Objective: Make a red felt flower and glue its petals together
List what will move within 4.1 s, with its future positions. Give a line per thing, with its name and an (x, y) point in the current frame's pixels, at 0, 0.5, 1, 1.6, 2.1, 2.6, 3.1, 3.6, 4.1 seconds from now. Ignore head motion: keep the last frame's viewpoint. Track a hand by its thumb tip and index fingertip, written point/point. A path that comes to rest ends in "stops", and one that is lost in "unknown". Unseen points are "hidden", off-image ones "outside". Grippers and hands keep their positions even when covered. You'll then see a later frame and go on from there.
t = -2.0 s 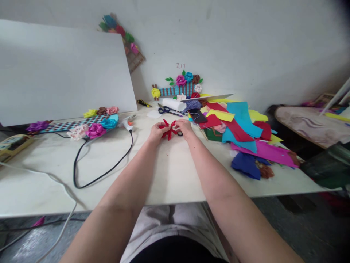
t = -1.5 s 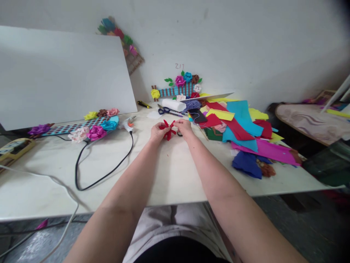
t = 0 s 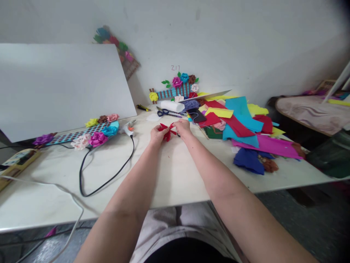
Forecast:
red felt flower: (168, 131) (168, 131) (168, 127) (168, 122) (162, 122) (161, 121) stops
left hand: (171, 127)/(166, 129) (171, 128)/(166, 129) (159, 121)/(157, 123) (172, 123)/(174, 124) (168, 123)/(168, 123) (167, 124)/(166, 122) (168, 126)/(165, 123) (167, 124)/(164, 125) (165, 125)/(161, 127)

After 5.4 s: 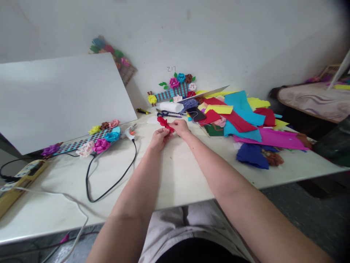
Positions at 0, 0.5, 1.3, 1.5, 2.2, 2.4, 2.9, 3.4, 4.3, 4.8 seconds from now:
left hand: (171, 129)/(169, 131) (171, 130)/(170, 131) (172, 131)/(168, 133) (171, 131)/(169, 133) (171, 130)/(169, 132) (171, 131)/(169, 132) (170, 131)/(169, 132) (171, 132)/(170, 132) (164, 127)/(166, 130) (169, 130)/(166, 126)

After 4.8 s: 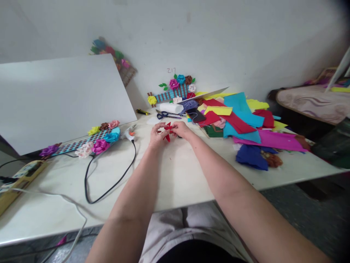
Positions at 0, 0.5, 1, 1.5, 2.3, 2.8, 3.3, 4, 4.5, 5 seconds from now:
left hand: (169, 131)/(166, 127) (169, 128)/(165, 130) (168, 129)/(166, 129) (167, 126)/(165, 129) stops

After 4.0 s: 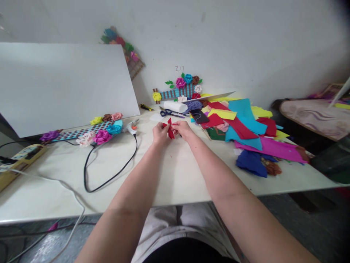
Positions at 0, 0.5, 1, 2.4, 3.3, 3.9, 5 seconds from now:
right hand: (170, 126)/(171, 126) (170, 126)/(173, 126) (173, 125)/(176, 128) (181, 120)/(181, 121) (173, 128)/(171, 127) stops

